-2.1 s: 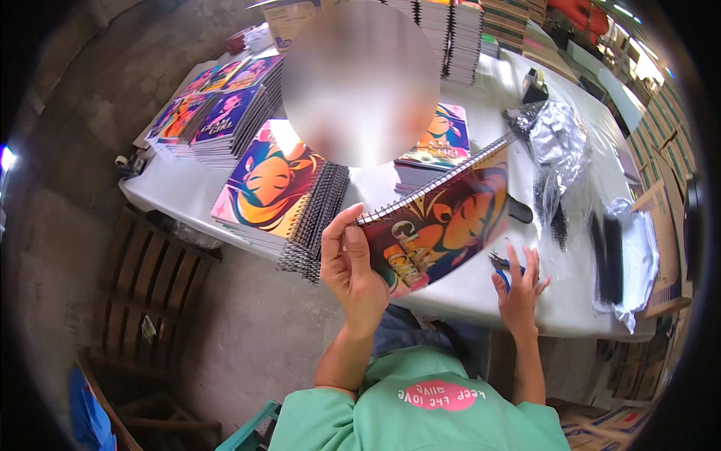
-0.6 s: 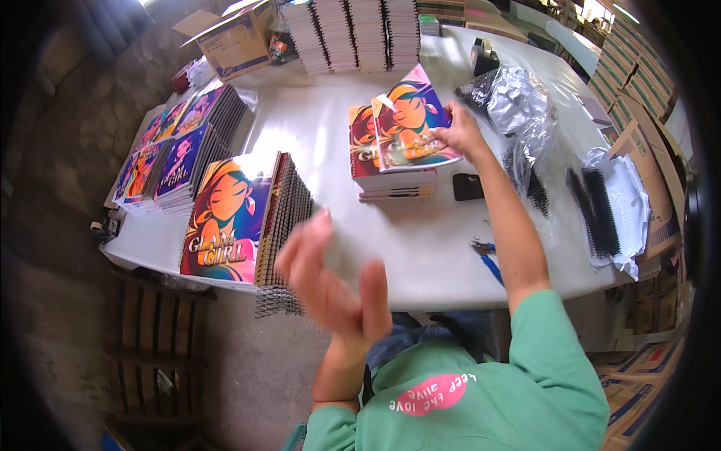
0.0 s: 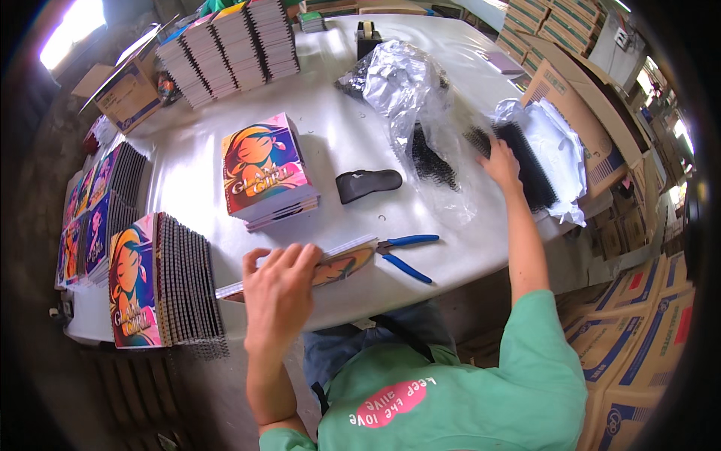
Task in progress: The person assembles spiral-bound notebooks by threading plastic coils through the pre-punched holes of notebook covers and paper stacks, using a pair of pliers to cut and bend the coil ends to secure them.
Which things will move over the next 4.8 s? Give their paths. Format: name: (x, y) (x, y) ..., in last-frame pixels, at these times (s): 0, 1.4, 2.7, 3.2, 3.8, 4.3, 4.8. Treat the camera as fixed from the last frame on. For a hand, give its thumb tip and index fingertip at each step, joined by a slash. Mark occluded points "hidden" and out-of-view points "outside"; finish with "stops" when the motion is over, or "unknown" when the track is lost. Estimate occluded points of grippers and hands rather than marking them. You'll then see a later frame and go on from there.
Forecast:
Glam Girl notebook: (321, 271) (296, 282) (296, 271) (300, 278) (303, 280) (296, 278) (316, 272)
black rubber pad: (367, 184) (367, 184) (367, 184) (367, 184) (417, 251) (355, 247) (376, 271)
black spiral coil: (482, 144) (420, 245) (419, 241) (429, 252) (406, 272) (413, 278) (365, 276)
left hand: (312, 269)/(310, 259) (384, 278)/(344, 275) (383, 273)/(348, 269) (370, 275)/(326, 267) (363, 278)/(324, 278) (368, 281)/(326, 274) (333, 272)/(282, 264)
right hand: (485, 156)/(492, 138) (408, 259)/(389, 244) (410, 264)/(389, 259) (412, 265)/(397, 259) (418, 258)/(405, 255) (379, 247)/(364, 251) (380, 262)/(369, 267)

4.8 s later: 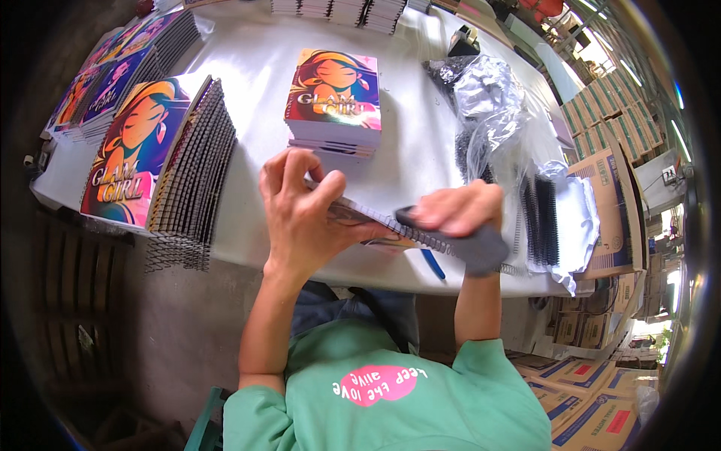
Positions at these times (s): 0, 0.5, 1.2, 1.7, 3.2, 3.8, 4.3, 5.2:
Glam Girl notebook: (355, 220) (357, 217) (357, 223) (361, 223) (351, 211) (350, 208) (350, 215) (356, 238)
black rubber pad: (462, 239) (470, 142) (496, 300) (465, 201) (387, 169) (387, 169) (387, 169) (464, 193)
black spiral coil: (434, 241) (463, 228) (456, 225) (462, 258) (432, 207) (454, 207) (448, 215) (446, 259)
left hand: (378, 226)/(333, 194) (379, 221)/(344, 195) (368, 231)/(347, 213) (380, 235)/(349, 200) (368, 215)/(345, 201) (368, 214)/(346, 201) (365, 219)/(342, 204) (373, 245)/(326, 213)
right hand: (450, 234)/(448, 234) (471, 177)/(480, 146) (482, 326)/(504, 300) (459, 205)/(453, 193) (403, 216)/(409, 200) (387, 216)/(392, 207) (377, 212)/(392, 216) (440, 217)/(429, 201)

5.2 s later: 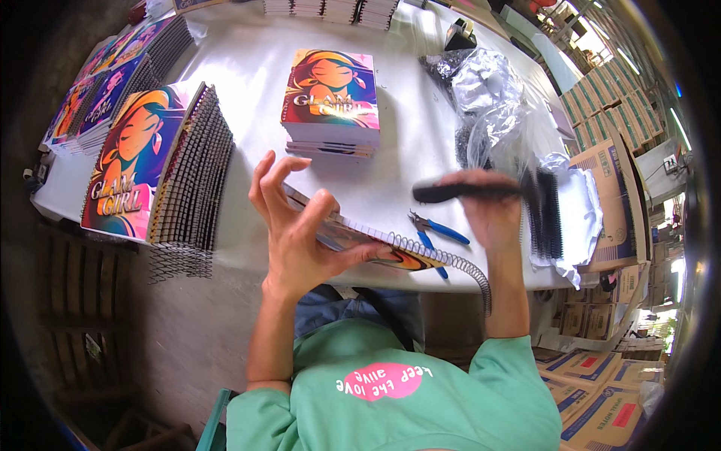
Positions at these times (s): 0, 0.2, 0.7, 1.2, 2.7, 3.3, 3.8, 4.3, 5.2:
Glam Girl notebook: (358, 239) (359, 240) (342, 224) (374, 238) (347, 180) (335, 183) (245, 149) (152, 147) (136, 154)
blue-handled pliers: (430, 233) (430, 233) (430, 233) (430, 233) (372, 254) (397, 229) hidden hidden (418, 229)
black rubber pad: (467, 192) (436, 208) (411, 256) (358, 179) (348, 170) stops
black spiral coil: (451, 259) (448, 257) (421, 261) (403, 235) (349, 165) (327, 159) (104, 130) (139, 143) (174, 156)
left hand: (375, 246)/(327, 216) (374, 248)/(328, 215) (371, 245)/(326, 212) (364, 230)/(309, 194) (310, 215)/(295, 191) (267, 213)/(234, 185) (86, 260)/(58, 235) (64, 243)/(77, 200) (304, 182)/(234, 120)
right hand: (444, 216)/(432, 200) (424, 230)/(417, 213) (407, 207)/(393, 192) (391, 189)/(373, 173) (371, 291)/(377, 234) (394, 260)/(396, 224) (358, 88)/(372, 43) (73, 182)/(70, 165) (360, 81)/(386, 91)

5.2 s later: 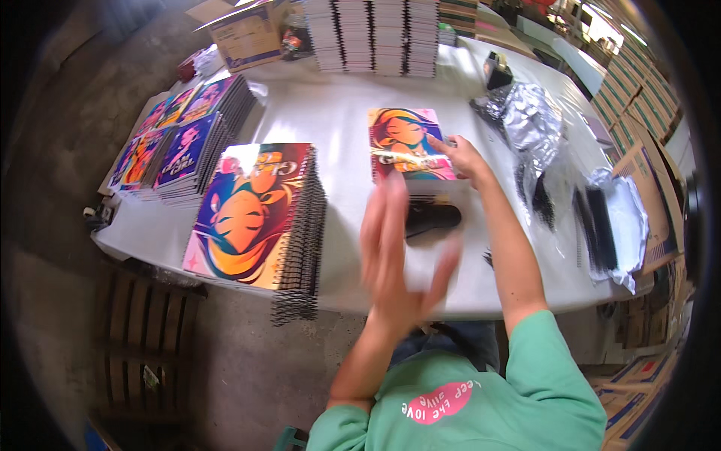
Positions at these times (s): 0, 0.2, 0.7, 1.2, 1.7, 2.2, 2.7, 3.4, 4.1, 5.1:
Glam Girl notebook: (408, 144) (402, 141) (423, 146) (447, 127) (448, 130) (440, 191) (419, 255) (425, 279) (425, 266) (426, 261)
Glam Girl notebook: hidden hidden hidden hidden (394, 144) (406, 148) (417, 152) stops
black spiral coil: hidden hidden hidden hidden hidden hidden hidden hidden (585, 209) (544, 263)
left hand: (419, 236)/(351, 186) (393, 152)/(361, 153) (434, 193)/(386, 150) (417, 148)/(407, 139) (396, 151)/(367, 144) (393, 232)/(369, 204) (408, 269)/(367, 237) (476, 274)/(469, 271) (486, 268)/(484, 257) (492, 273)/(496, 258)
right hand: (427, 134)/(447, 138) (426, 140)/(436, 153) (445, 143)/(452, 138) (477, 134)/(472, 127) (470, 144)/(472, 137) (505, 226)/(519, 192) (467, 268)/(473, 228) (563, 238)/(563, 228) (586, 200)/(586, 195) (534, 263)/(525, 250)

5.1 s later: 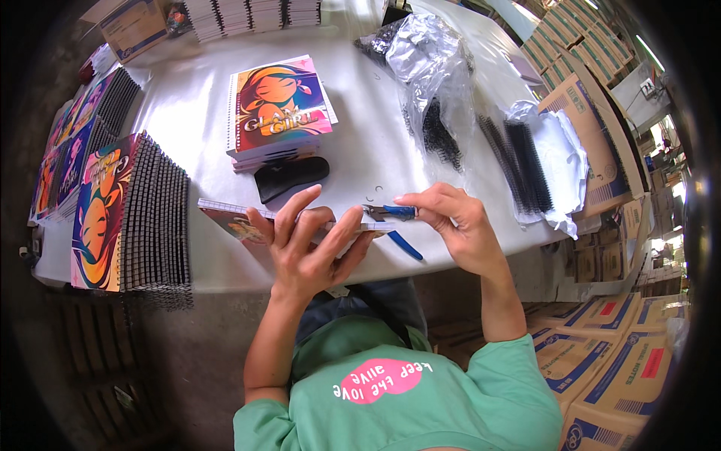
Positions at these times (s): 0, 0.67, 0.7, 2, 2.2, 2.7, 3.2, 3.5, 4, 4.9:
Glam Girl notebook: (287, 225) (277, 228) (277, 228) (279, 243) (283, 242) (268, 238) (283, 239) (280, 240) (292, 240) (299, 240)
black rubber pad: (291, 178) (291, 178) (291, 178) (424, 269) (448, 255) (345, 216) (388, 193) (344, 226) (290, 193) (265, 160)
black spiral coil: (434, 212) (420, 230) (428, 232) (380, 251) (397, 251) (419, 240) (393, 224) (348, 230) (338, 222) (320, 222)
left hand: (364, 231)/(360, 213) (372, 230)/(354, 220) (370, 229)/(349, 216) (358, 247)/(313, 250) (361, 246)/(314, 245) (356, 251)/(299, 210) (324, 236)/(260, 224) (322, 241)/(258, 223) (311, 241)/(245, 224) (289, 235)/(216, 209)
right hand: (420, 213)/(402, 199) (411, 248)/(394, 226) (409, 247)/(394, 222) (426, 216)/(414, 210) (408, 226)/(403, 212) (367, 224)/(356, 213) (347, 190)/(336, 187) (346, 195)/(327, 196) (325, 187)/(316, 190) (287, 192)/(257, 183)

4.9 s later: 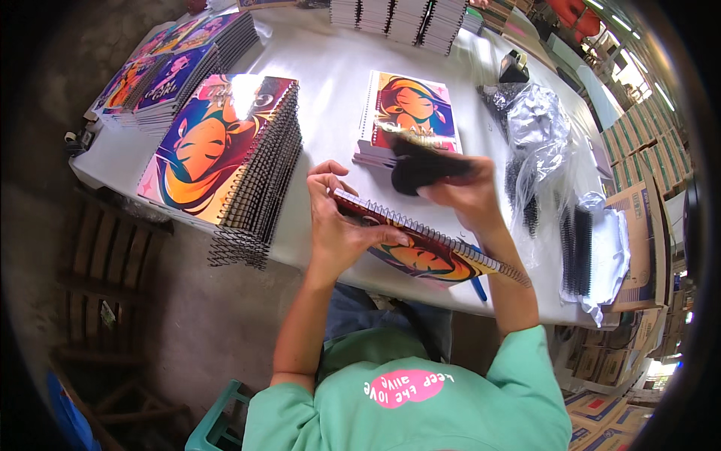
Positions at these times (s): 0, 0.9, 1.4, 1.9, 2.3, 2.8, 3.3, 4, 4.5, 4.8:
Glam Girl notebook: (415, 246) (408, 241) (421, 196) (423, 194) (406, 195) (194, 129) (210, 142) (203, 143) stops
Glam Girl notebook: (411, 110) (411, 110) (411, 110) (411, 110) (411, 110) (411, 110) (411, 110) (413, 116) (456, 121) (453, 131)
blue-handled pliers: (477, 282) (477, 282) (430, 270) (418, 273) (478, 256) stops
black rubber pad: (426, 167) (430, 188) (430, 188) (430, 188) (430, 188) (430, 188) (430, 188) (430, 188) hidden hidden
black spiral coil: (439, 237) (428, 231) (425, 181) (424, 178) (412, 157) (130, 112) (168, 130) hidden hidden hidden
left hand: (406, 238)/(341, 186) (359, 205)/(345, 207) (388, 220)/(375, 198) (378, 218)/(364, 195) (303, 223)/(303, 199) (104, 190)/(92, 175) (124, 186)/(148, 162) (111, 362)/(92, 321) (420, 116)/(417, 109) (413, 130)/(411, 129)
right hand: (419, 199)/(401, 181) (466, 241)/(478, 204) (415, 294)/(428, 253) (419, 287)/(412, 246) (462, 249)/(492, 213) (258, 67)/(290, 11) (261, 87)/(277, 70) (434, 121)/(447, 125) (482, 142)/(480, 124) (481, 149)/(480, 127)

